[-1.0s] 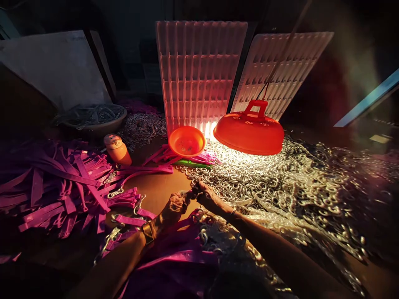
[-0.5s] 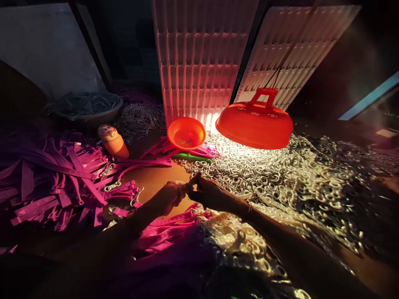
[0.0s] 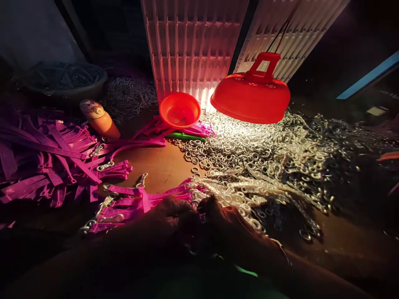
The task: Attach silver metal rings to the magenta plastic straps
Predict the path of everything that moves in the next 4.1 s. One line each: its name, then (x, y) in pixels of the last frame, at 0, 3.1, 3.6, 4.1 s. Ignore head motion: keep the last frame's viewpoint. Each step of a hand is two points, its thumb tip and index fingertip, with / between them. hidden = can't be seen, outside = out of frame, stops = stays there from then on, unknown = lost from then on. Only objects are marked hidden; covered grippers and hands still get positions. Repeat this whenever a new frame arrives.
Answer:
magenta plastic strap: (190, 228) hidden hidden (190, 174)
right hand: (208, 235)/(200, 216) (270, 160)/(266, 155) unknown

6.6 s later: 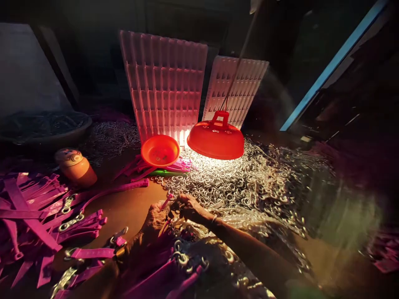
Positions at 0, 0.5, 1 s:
right hand: (179, 207)/(179, 210) (170, 203)/(173, 202) (176, 185)/(180, 186)

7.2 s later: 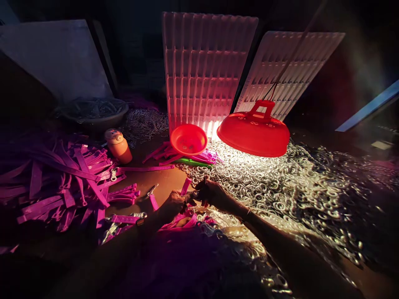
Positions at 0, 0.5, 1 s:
right hand: (202, 181)/(197, 188) (197, 196)/(197, 194) (191, 193)/(189, 196)

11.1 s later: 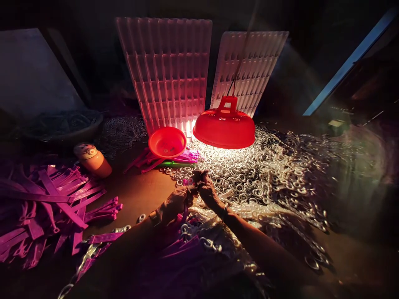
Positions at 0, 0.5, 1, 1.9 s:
magenta plastic strap: (186, 203) (183, 195) stops
silver metal ring: (198, 184) (197, 190) (197, 191) (196, 192)
left hand: (200, 188)/(193, 191) (191, 191)/(190, 192) (195, 188)/(193, 195) (197, 189)/(192, 196)
right hand: (197, 182)/(191, 174) (200, 191)/(194, 185) unknown

